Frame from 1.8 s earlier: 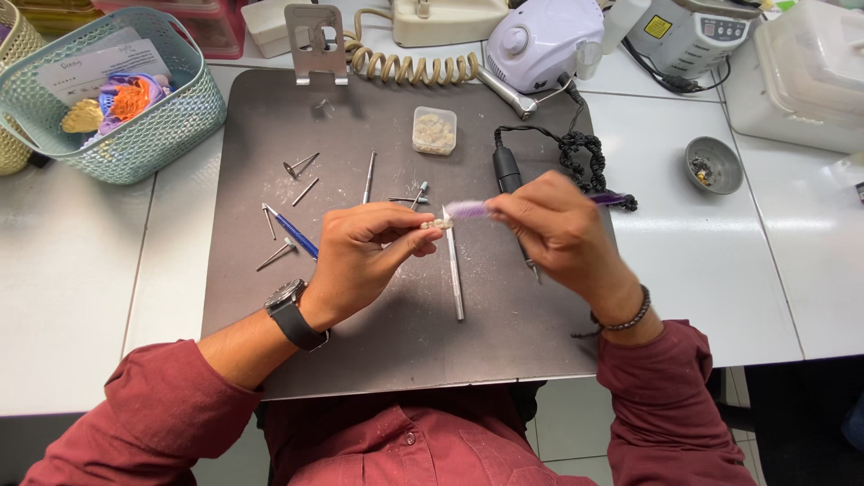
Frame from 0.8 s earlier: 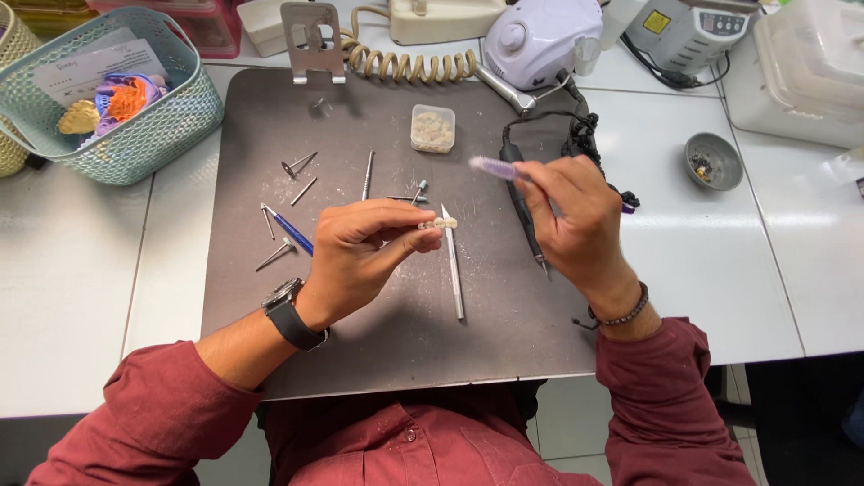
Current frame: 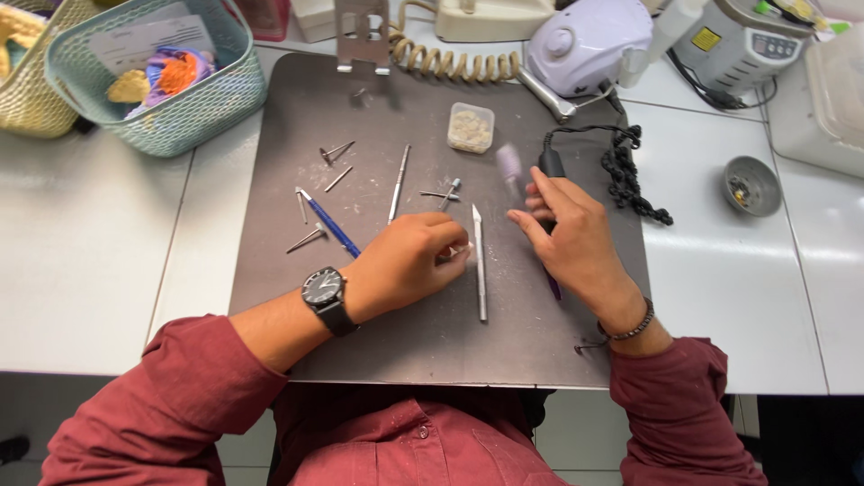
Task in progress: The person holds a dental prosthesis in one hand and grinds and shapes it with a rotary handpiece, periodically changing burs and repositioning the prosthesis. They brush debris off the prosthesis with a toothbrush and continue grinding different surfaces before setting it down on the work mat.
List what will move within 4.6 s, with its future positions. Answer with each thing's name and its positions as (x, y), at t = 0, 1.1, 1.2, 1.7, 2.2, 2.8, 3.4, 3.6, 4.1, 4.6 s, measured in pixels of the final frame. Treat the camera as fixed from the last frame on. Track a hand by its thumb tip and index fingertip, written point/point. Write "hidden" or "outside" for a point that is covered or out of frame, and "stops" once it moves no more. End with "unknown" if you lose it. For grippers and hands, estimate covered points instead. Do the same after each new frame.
purple toothbrush: (529, 220) (513, 241) stops
black rotary handpiece: (556, 203) (542, 204) (544, 203) (538, 206) (542, 212) (564, 235) (701, 260) (699, 266) (609, 290) (563, 231)
light blue plastic basket with dental impressions: (159, 77) (159, 77) (150, 62) (164, 138) (155, 125) (199, 163) stops
cutting disc bur: (335, 151) (335, 151) (335, 151) (335, 151) (335, 151) (335, 151) (335, 151) (335, 151) (335, 151) (365, 158)
thin metal bur: hidden (558, 272) (559, 272) (551, 272) (540, 277) (551, 295) (674, 215) (661, 236) (565, 242) hidden
left hand: (466, 259)/(462, 249) (223, 106)/(185, 52) (180, 113)/(168, 97) (170, 220)/(182, 205) (165, 203)/(172, 182) (451, 215)/(458, 169) (692, 279)/(708, 223) (727, 295)/(717, 266) (668, 326)/(678, 291) (415, 194)/(403, 192)
right hand: (514, 212)/(529, 169) (532, 214)/(533, 191) (534, 212)/(534, 189) (526, 214)/(528, 191) (562, 221)/(530, 193) (572, 234)/(546, 212) (621, 239)/(682, 223) (630, 239)/(635, 221) (558, 301)/(557, 291) (526, 258)/(550, 265)

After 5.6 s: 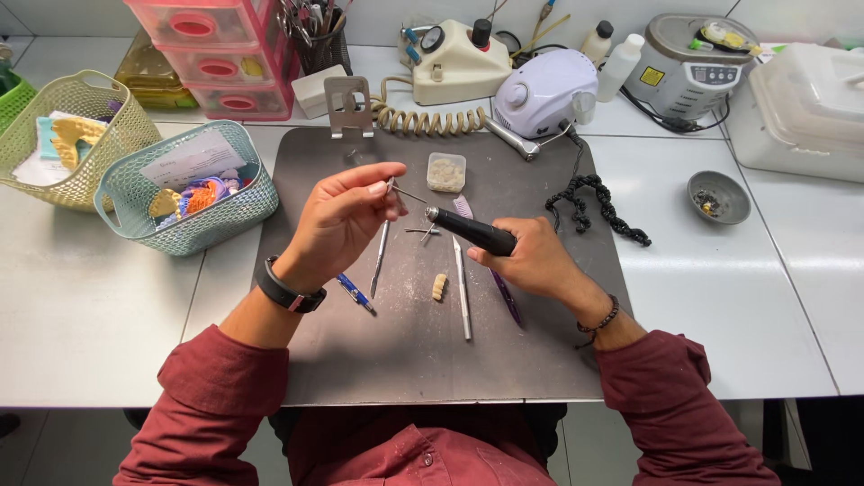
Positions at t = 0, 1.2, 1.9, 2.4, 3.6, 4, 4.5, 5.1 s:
ivory dental prosthesis: (439, 286) (439, 286) (439, 286) hidden (443, 252) (457, 253) (458, 246) (445, 232)
black rotary handpiece: (479, 234) (477, 231) (488, 275) (513, 247) (514, 230) (489, 241) (504, 229) (516, 220)
cutting disc bur: (404, 192) (406, 198) (451, 248) (507, 205) (514, 185) (471, 212) (507, 184) (515, 175)
left hand: (377, 187)/(400, 169) (376, 189)/(398, 174) (475, 291)/(500, 267) (521, 275)/(529, 248) (431, 263)/(442, 242) (439, 254)/(449, 230) (437, 249)/(442, 226) (430, 238)/(433, 213)
right hand: (473, 254)/(495, 253) (468, 253)/(491, 257) (486, 314)/(465, 281) (487, 290)/(490, 265) (476, 235)/(484, 235) (453, 256)/(461, 236) (465, 251)/(469, 238) (486, 230)/(492, 215)

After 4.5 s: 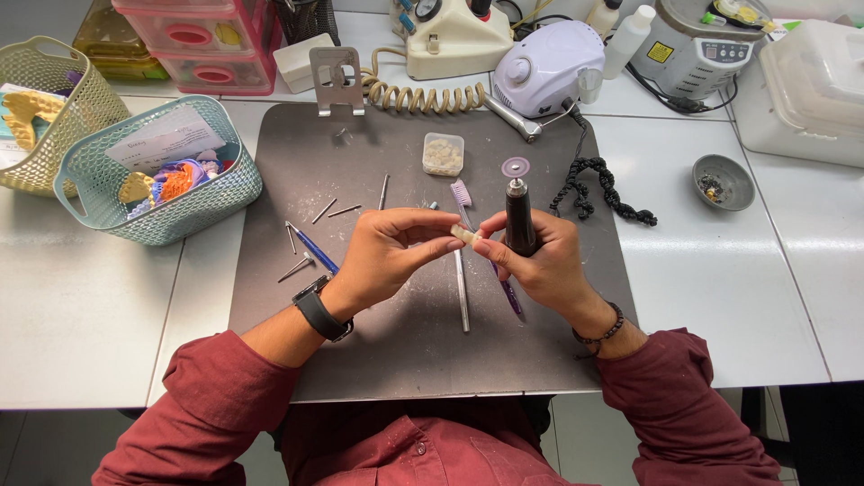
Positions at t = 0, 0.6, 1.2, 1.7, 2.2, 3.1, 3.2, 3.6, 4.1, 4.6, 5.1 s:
ivory dental prosthesis: (464, 235) (452, 222) (464, 250) (466, 271) (465, 270) (463, 271) (463, 271) (464, 271) (465, 271) (466, 270) (465, 263)
black rotary handpiece: (521, 223) (535, 214) (537, 244) (544, 265) (545, 267) (543, 271) (543, 270) (543, 271) (543, 271) (544, 271) (534, 277)
cutting disc bur: (516, 170) (525, 161) (486, 243) (478, 263) (478, 263) (476, 265) (476, 265) (475, 267) (475, 267) (478, 266) (519, 283)
left hand: (451, 245)/(457, 219) (445, 233)/(449, 208) (451, 258)/(458, 237) (453, 278)/(461, 258) (453, 275)/(461, 257) (452, 278)/(459, 259) (453, 278)/(460, 259) (453, 277)/(460, 259) (454, 278)/(461, 261) (454, 277)/(461, 259) (450, 269)/(457, 252)
right hand: (480, 245)/(484, 232) (503, 224)/(508, 207) (481, 257)/(506, 243) (453, 292)/(519, 278) (453, 290)/(516, 280) (453, 292)/(512, 282) (454, 291)/(513, 282) (454, 290)/(513, 283) (454, 292)/(512, 284) (455, 292)/(513, 283) (477, 282)/(491, 259)

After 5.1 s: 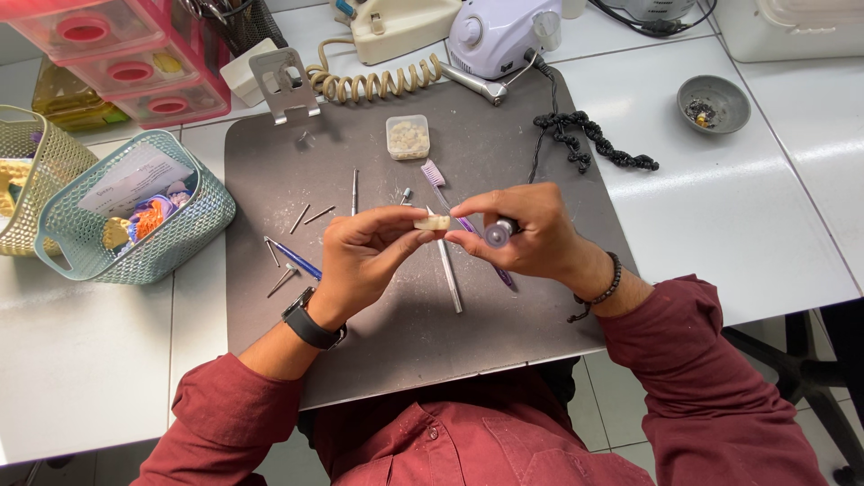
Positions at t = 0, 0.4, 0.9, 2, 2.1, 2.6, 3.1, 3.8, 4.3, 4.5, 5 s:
black rotary handpiece: (512, 225) (510, 226) (512, 207) (525, 212) (526, 211) (525, 213) (524, 214) (524, 213) (521, 214) (516, 213) (511, 231)
cutting disc bur: (497, 235) (500, 241) (461, 220) (455, 226) (457, 225) (453, 227) (453, 229) (454, 227) (459, 229) (493, 226) (496, 256)
right hand: (453, 242)/(462, 215) (458, 236)/(456, 213) (439, 251)/(490, 219) (436, 256)/(500, 231) (436, 256)/(500, 231) (435, 257)/(499, 234) (435, 258)/(499, 233) (434, 256)/(498, 233) (437, 256)/(500, 233) (445, 237)/(484, 216) (452, 236)/(449, 211)

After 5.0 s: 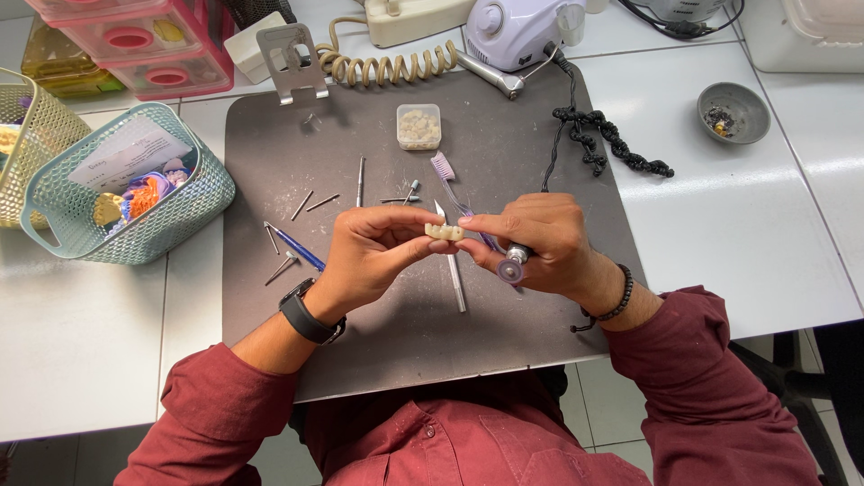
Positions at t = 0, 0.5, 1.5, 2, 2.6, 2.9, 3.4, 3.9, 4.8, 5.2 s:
black rotary handpiece: (527, 246) (522, 246) (520, 240) (520, 237) (535, 221) (536, 222) (536, 222) (520, 239) (531, 212) (535, 221)
cutting disc bur: (510, 270) (504, 268) (496, 260) (491, 255) (462, 236) (463, 237) (463, 238) (489, 259) (470, 232) (461, 240)
left hand: (432, 242)/(442, 220) (432, 240)/(445, 231) (439, 245)/(445, 228) (445, 247)/(440, 233) (444, 249)/(439, 239) (446, 250)/(439, 240) (446, 248)/(439, 239) (444, 239)/(442, 230) (441, 246)/(435, 234) (442, 252)/(437, 243)
right hand: (465, 246)/(466, 221) (468, 242)/(461, 221) (462, 241)/(462, 224) (462, 243)/(465, 223) (442, 269)/(512, 240) (443, 270)/(510, 242) (443, 269)/(512, 241) (468, 242)/(455, 219) (458, 243)/(502, 226) (452, 250)/(510, 237)

